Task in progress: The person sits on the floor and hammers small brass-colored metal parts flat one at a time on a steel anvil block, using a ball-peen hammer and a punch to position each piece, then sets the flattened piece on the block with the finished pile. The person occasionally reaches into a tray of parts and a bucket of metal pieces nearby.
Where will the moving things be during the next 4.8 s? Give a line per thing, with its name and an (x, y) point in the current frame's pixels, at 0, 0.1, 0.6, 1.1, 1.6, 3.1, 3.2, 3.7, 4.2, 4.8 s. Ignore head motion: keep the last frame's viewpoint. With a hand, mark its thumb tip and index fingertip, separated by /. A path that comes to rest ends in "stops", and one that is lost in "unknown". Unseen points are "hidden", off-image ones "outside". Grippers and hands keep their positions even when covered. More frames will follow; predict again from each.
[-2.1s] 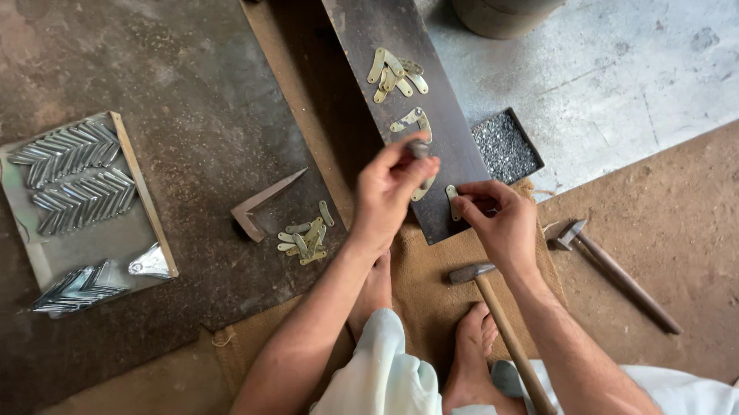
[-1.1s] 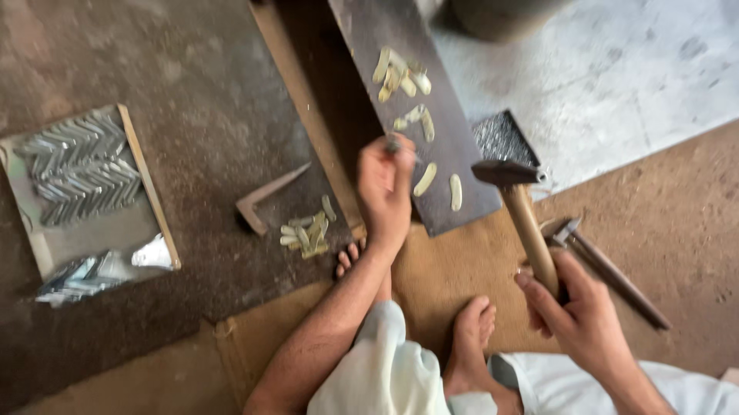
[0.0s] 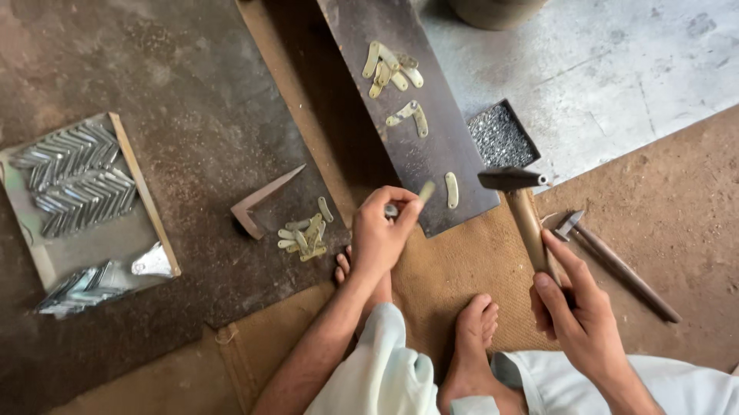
hammer with light wooden handle: (530, 236) (529, 236) (509, 227) (527, 254) (519, 223) (502, 217) (490, 221) (492, 229) (516, 239) (483, 220)
steel punch: (391, 211) (406, 199) (407, 193) (442, 153) (428, 162) (404, 191) stops
curved brass link: (425, 194) (442, 186) stops
left hand: (418, 202)/(412, 199) (429, 196)/(423, 193) (435, 190)/(423, 185) (447, 163)/(448, 141) (438, 171)/(431, 154) (429, 181)/(412, 177) (428, 181)/(411, 181) stops
right hand: (539, 282)/(547, 236) (537, 282)/(542, 238) (515, 270)/(518, 226) (541, 303)/(543, 254) (534, 279)/(538, 226) (522, 255)/(524, 216) (517, 257)/(515, 218) (506, 265)/(508, 224) (513, 270)/(519, 228) (506, 268)/(509, 223)

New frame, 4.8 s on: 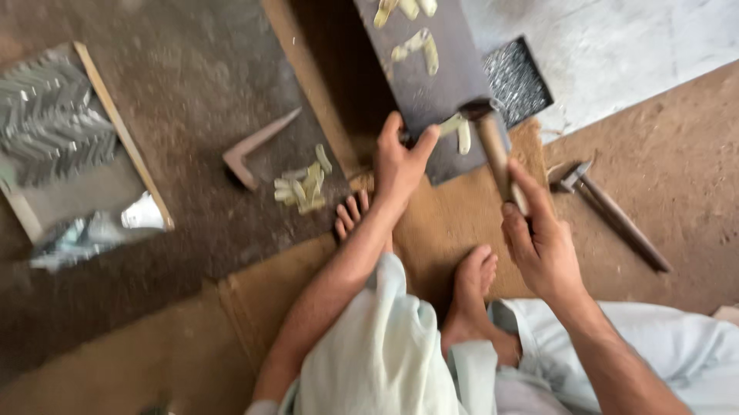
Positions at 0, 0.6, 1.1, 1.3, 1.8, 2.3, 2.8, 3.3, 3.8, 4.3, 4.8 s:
hammer with light wooden handle: (499, 161) (511, 254) (505, 253) (505, 253) (505, 253) (505, 253) (505, 253) (505, 253) (505, 253) (505, 253) (513, 255)
steel punch: (405, 137) (371, 96) (378, 30) (358, 34) (284, 191) (314, 208) (347, 227) (338, 198) (330, 170) (363, 106) (451, 120)
curved brass link: (464, 136) (425, 69) (420, 9) (410, 4) stops
curved brass link: (449, 126) (404, 67) (398, 6) outside stops
curved brass link: hidden hidden hidden hidden hidden hidden (376, 208) (462, 158) (455, 140) stops
curved brass link: hidden hidden hidden hidden hidden hidden hidden hidden (362, 163) (422, 117) hidden
left hand: (435, 127)/(416, 132) (392, 79)/(388, 84) (400, 21)/(378, 17) (386, 18)/(358, 10) (300, 180)/(291, 174) (312, 185)/(302, 182) (372, 221)/(368, 218) (297, 175)/(288, 172) (366, 173)/(351, 169) (398, 78)/(363, 77) (472, 131)/(468, 107)
right hand: (513, 216)/(519, 170) (523, 278)/(518, 259) (519, 159)/(526, 150) (493, 112)/(496, 78) (510, 103)/(507, 92) (458, 142)/(458, 129) (400, 229)/(398, 203) (475, 159)/(479, 149) (458, 147)/(455, 131) (459, 152)/(462, 125) (510, 293)/(517, 294)

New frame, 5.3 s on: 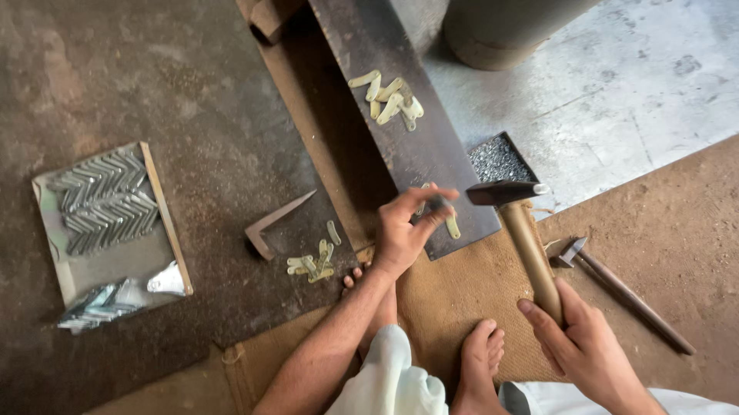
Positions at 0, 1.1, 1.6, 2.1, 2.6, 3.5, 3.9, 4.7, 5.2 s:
hammer with light wooden handle: (532, 256) (506, 233) (521, 268) (505, 257) (534, 283) (516, 252) (495, 254) stops
steel punch: (436, 204) (383, 225) (410, 225) (411, 224) (447, 194) (407, 218) stops
curved brass link: hidden (411, 209) (442, 215) (442, 213) (442, 213) (442, 214) (441, 219) hidden hidden
left hand: (452, 210)/(450, 196) (411, 218)/(407, 218) (436, 218)/(429, 217) (438, 219)/(424, 217) (462, 206)/(462, 185) (438, 220)/(414, 211) (438, 220)/(411, 219) stops
right hand: (519, 303)/(538, 314) (500, 270)/(517, 285) (526, 313)/(537, 269) (511, 301)/(522, 259) (542, 338)/(534, 334) (516, 291)/(508, 312) (513, 298)/(534, 316) (504, 296)/(514, 325) (500, 299)/(515, 321)

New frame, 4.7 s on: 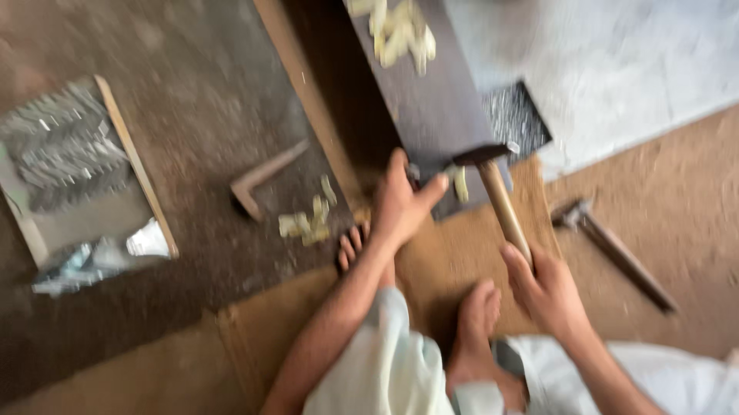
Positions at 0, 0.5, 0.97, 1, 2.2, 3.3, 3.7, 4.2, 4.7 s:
hammer with light wooden handle: (503, 211) (498, 215) (521, 222) (507, 220) (503, 284) stops
steel punch: (412, 172) (412, 173) (409, 175) (408, 175) hidden (358, 276) (372, 270) (299, 227) hidden
curved brass link: hidden hidden (449, 174) (450, 172) (411, 101) stops
curved brass link: hidden hidden hidden hidden hidden (384, 282) (407, 296) (460, 192) (458, 188)
curved brass link: hidden hidden hidden hidden hidden hidden hidden (319, 211) (404, 189)
left hand: (444, 178)/(413, 174) (442, 175)/(412, 173) (441, 178)/(409, 171) (439, 178)/(409, 173) (342, 228)/(334, 220) (383, 287)/(376, 277) (401, 282)/(382, 265) (316, 224)/(306, 224) (390, 187)/(401, 181)
right hand: (507, 258)/(515, 286) (503, 260)/(515, 282) (513, 258)/(522, 285) (510, 262)/(522, 288) (511, 144)/(504, 137) (391, 277)/(385, 261) (415, 291)/(416, 278) (465, 191)/(466, 175) (456, 187)/(455, 168)

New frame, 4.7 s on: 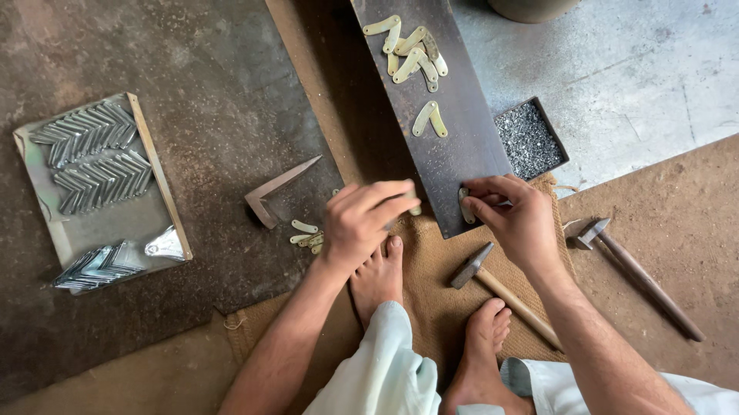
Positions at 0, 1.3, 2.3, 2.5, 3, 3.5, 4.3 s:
hammer with light wooden handle: (512, 302) (550, 249) (544, 253) (544, 258) (523, 240) (556, 268) (524, 221)
steel punch: hidden (416, 160) (427, 197) (426, 193) (426, 193) (471, 165) (416, 193)
curved brass link: (466, 205) (485, 199) stops
curved brass link: (413, 204) (441, 173) (463, 191) (463, 190) (460, 191) (458, 187) (456, 183)
left hand: (400, 202)/(411, 196) (435, 171)/(430, 155) (457, 197)/(447, 196) (458, 196)/(444, 196) (457, 193)/(439, 196) (484, 181)/(486, 156) (455, 197)/(434, 184)
right hand: (466, 204)/(465, 185) (537, 294)/(562, 312) (553, 303)/(560, 269) (553, 307)/(560, 266) (534, 286)/(541, 245) (570, 332)/(580, 281) (530, 281)/(539, 240)

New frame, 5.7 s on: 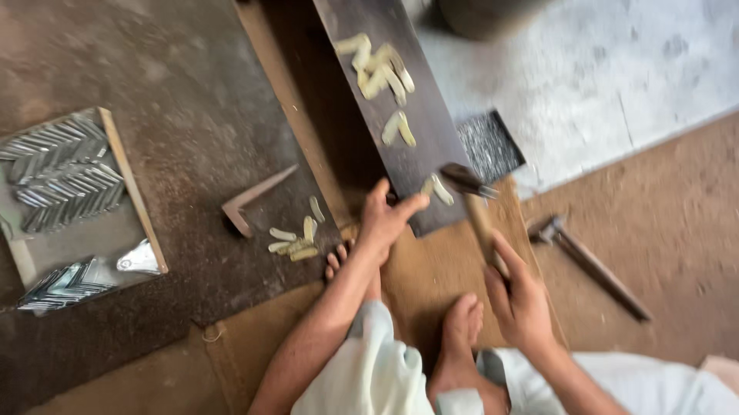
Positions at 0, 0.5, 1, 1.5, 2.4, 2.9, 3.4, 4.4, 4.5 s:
hammer with light wooden handle: (484, 231) (494, 221) (497, 225) (510, 252) (479, 303) stops
steel punch: (391, 199) (394, 198) (391, 197) (370, 207) (279, 235) (292, 253) (304, 272) (373, 249) (360, 241)
curved brass link: (442, 191) (442, 191) (442, 191) (407, 188) (407, 136) (407, 112) stops
curved brass link: (427, 188) (427, 186) (427, 186) (395, 186) (393, 145) (392, 119) stops
curved brass link: hidden hidden hidden hidden hidden hidden (329, 279) (422, 253) (439, 231)
left hand: (426, 200)/(414, 182) (426, 197)/(413, 183) (425, 197)/(413, 180) (397, 196)/(389, 197) (305, 219)/(294, 212) (294, 253)/(284, 240) (331, 265)/(327, 265) (408, 249)/(397, 250) (398, 237)/(388, 239)
right hand: (486, 270)/(490, 231) (494, 265)/(505, 227) (504, 265)/(507, 225) (525, 289)/(532, 257) (490, 166)/(483, 156) (436, 209)/(433, 197) (387, 277)/(382, 260) (430, 269)/(431, 245) (445, 244)/(442, 225)

